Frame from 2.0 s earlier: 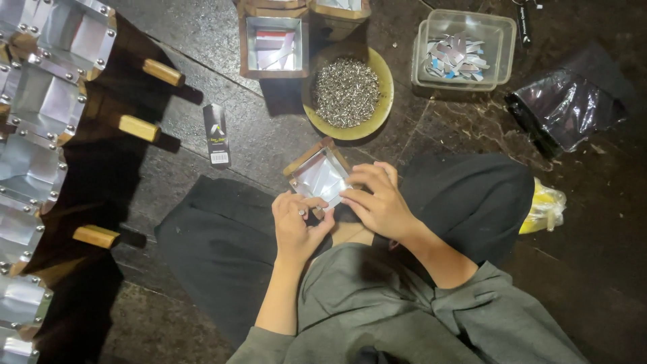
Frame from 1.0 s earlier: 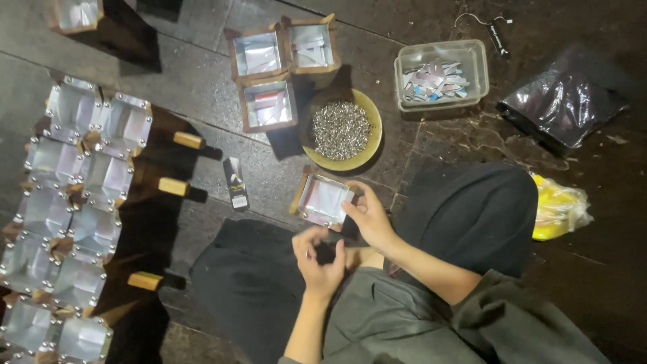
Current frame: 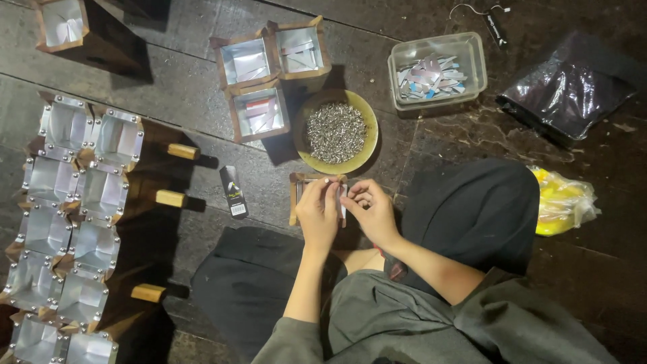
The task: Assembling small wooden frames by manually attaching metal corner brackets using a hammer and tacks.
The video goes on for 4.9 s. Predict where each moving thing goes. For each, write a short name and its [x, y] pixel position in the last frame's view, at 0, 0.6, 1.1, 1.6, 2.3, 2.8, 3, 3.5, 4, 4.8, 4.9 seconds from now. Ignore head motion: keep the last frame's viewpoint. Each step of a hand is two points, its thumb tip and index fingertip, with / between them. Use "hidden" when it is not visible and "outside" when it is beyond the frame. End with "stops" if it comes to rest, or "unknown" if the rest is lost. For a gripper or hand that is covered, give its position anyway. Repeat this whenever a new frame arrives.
wooden box with metal lining: [316, 200] [316, 201] [317, 200] [317, 200] [313, 195] [314, 192] [314, 194] [315, 192] [318, 202] [330, 215] [331, 216]
claw hammer with red and black handle: [389, 262] [389, 262] [389, 262] [389, 262] [390, 210] [384, 223] [402, 234] [413, 239] [400, 230] [380, 252] [380, 252]
thin metal strip: [343, 204] [341, 204] [343, 202] [342, 202] hidden hidden hidden hidden [340, 203] [350, 217] [349, 217]
left hand: [335, 182]/[336, 181] [334, 184]/[336, 183] [334, 184]/[334, 183] [335, 186]/[336, 182] [340, 187]/[343, 182] [340, 185]/[342, 181] [341, 187]/[344, 183] [341, 186]/[345, 183] [323, 189]/[330, 178] [348, 209]/[316, 172] [351, 208]/[326, 177]
right hand: [340, 201]/[351, 191] [339, 201]/[345, 194] [339, 199]/[345, 192] [339, 198]/[344, 190] [399, 222]/[399, 205] [392, 219]/[387, 195] [402, 221]/[403, 200] [403, 224]/[406, 209] [405, 238]/[404, 224] [364, 218]/[355, 186] [356, 211]/[349, 195]

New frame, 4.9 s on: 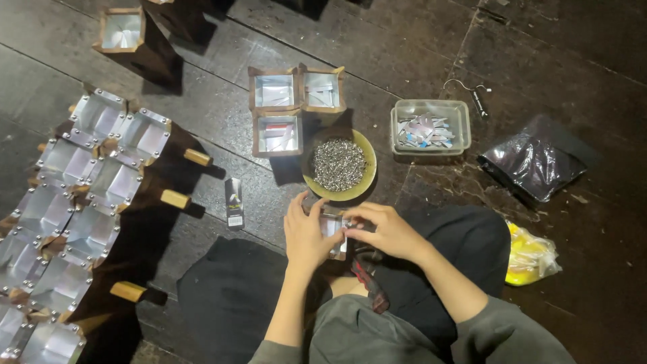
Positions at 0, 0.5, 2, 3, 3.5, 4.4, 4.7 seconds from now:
wooden box with metal lining: [328, 235] [331, 232] [331, 228] [332, 228] [335, 234] [340, 236] [341, 232]
claw hammer with red and black handle: [366, 278] [366, 278] [366, 278] [366, 278] [400, 234] [400, 245] [409, 252]
thin metal strip: [344, 238] [348, 233] [351, 230] [349, 228] [353, 233] [359, 232] [359, 228]
left hand: [345, 231]/[326, 200] [345, 228]/[325, 212] [347, 224]/[328, 209] [348, 226]/[327, 209] [351, 231]/[332, 214] [354, 235]/[336, 210] [356, 235]/[337, 209]
right hand: [352, 231]/[347, 216] [379, 165]/[375, 166] [355, 217]/[355, 216] [368, 247]/[378, 249] [411, 254]/[411, 230] [404, 261]/[405, 235] [403, 260]/[405, 241]

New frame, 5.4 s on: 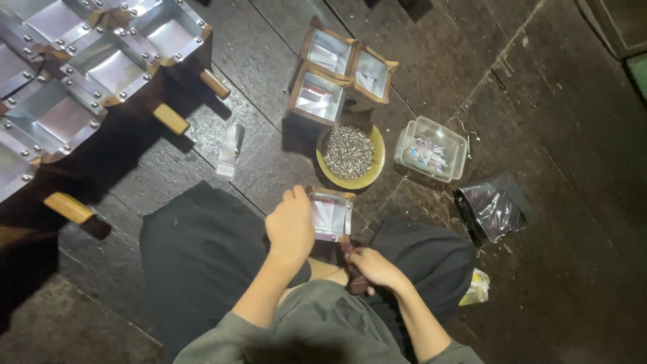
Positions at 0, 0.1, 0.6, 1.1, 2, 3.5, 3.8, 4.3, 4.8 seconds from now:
wooden box with metal lining: [328, 215] [327, 214] [312, 209] [318, 204] [314, 206] [319, 204] [319, 206] [314, 207] [312, 201]
claw hammer with red and black handle: [351, 259] [341, 266] [335, 273] [338, 268] [343, 258] [396, 237] [361, 251] [349, 253] [349, 253]
left hand: [299, 210]/[298, 197] [302, 204]/[304, 192] [349, 198]/[352, 201] [354, 248]/[366, 228] [286, 203]/[285, 195] [291, 205]/[295, 195] [296, 203]/[293, 191] [295, 201]/[293, 198] [273, 200]/[279, 201]
right hand: [346, 259]/[349, 268] [342, 259]/[354, 268] [336, 238]/[340, 227] [365, 238]/[359, 226] [336, 260]/[347, 263] [378, 246]/[384, 216] [354, 240]/[354, 234] [349, 160]/[347, 149] [349, 152]/[351, 149]

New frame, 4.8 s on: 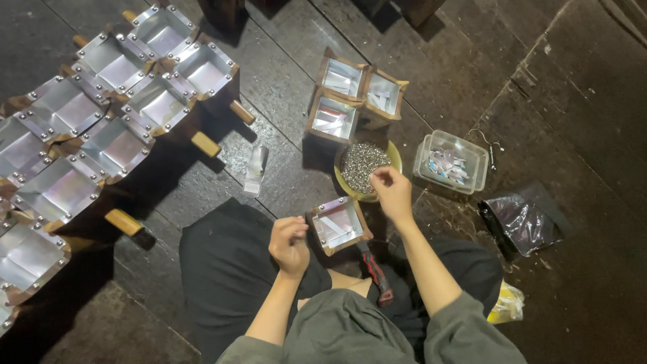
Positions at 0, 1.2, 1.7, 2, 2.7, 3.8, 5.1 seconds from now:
claw hammer with red and black handle: [374, 270] [368, 266] [415, 256] [350, 247] [402, 273] hidden [404, 294]
thin metal strip: hidden hidden hidden hidden hidden [324, 241] [351, 245]
left hand: [302, 226]/[308, 227] [336, 245]/[303, 226] [340, 251]/[304, 219] [342, 251]/[305, 221] [337, 247]/[303, 217] [308, 225]/[299, 229] [343, 251]/[334, 257]
right hand: [370, 181]/[372, 178] [366, 284]/[374, 278] [400, 270]/[413, 244] [357, 264]/[361, 237] [396, 288]/[405, 268] [331, 236]/[335, 231] [353, 245]/[354, 238]

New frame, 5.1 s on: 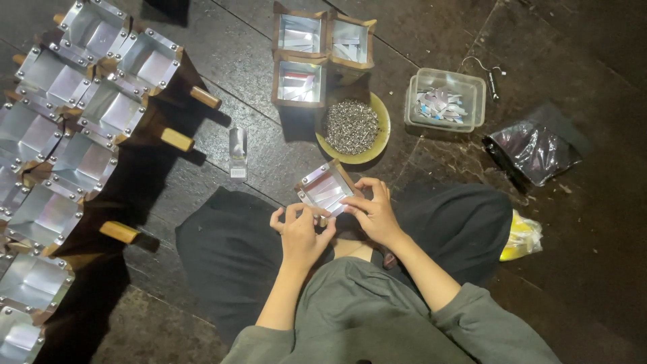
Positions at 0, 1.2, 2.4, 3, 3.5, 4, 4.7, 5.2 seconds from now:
wooden box with metal lining: [329, 191] [320, 190] [316, 186] [315, 189] [316, 192] [319, 196] [322, 192] [323, 191]
claw hammer with red and black handle: [388, 259] [388, 259] [403, 190] [426, 209] [389, 220] [371, 233] [382, 228] [382, 228]
thin metal strip: [339, 209] [338, 196] hidden hidden [338, 199] [341, 203] [341, 196] [340, 193]
left hand: [330, 216]/[320, 226] [329, 183]/[336, 183] [337, 181]/[344, 178] [336, 185]/[344, 180] [335, 187]/[345, 177] [342, 199]/[322, 171] [340, 191]/[318, 170] [338, 189]/[317, 169]
right hand: [343, 208]/[343, 200] [336, 191]/[338, 171] [388, 210]/[389, 192] [398, 214]/[404, 206] [382, 237]/[386, 226] [365, 226]/[371, 219] [362, 132]/[366, 131] [356, 135]/[354, 131]

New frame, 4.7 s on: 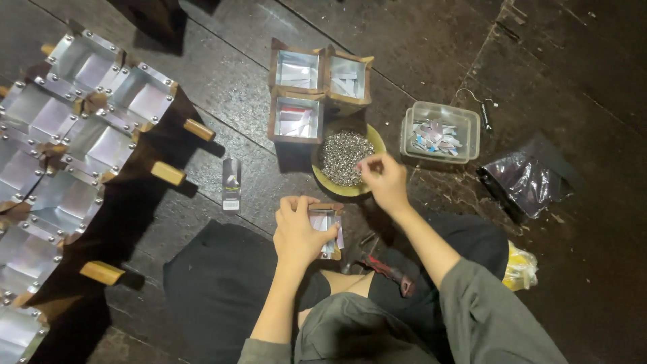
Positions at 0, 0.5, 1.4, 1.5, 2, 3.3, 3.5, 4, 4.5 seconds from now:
claw hammer with red and black handle: [382, 269] [382, 269] [382, 269] [382, 269] [382, 269] [399, 260] [384, 250] [389, 256] [368, 263]
right hand: [361, 167]/[364, 166] [353, 166]/[351, 161] [344, 220]/[343, 221] [343, 220]/[342, 221] [362, 219]/[363, 217] [383, 269]/[383, 262] [379, 268]/[380, 238] [384, 272]/[383, 252] [362, 277]/[363, 272]

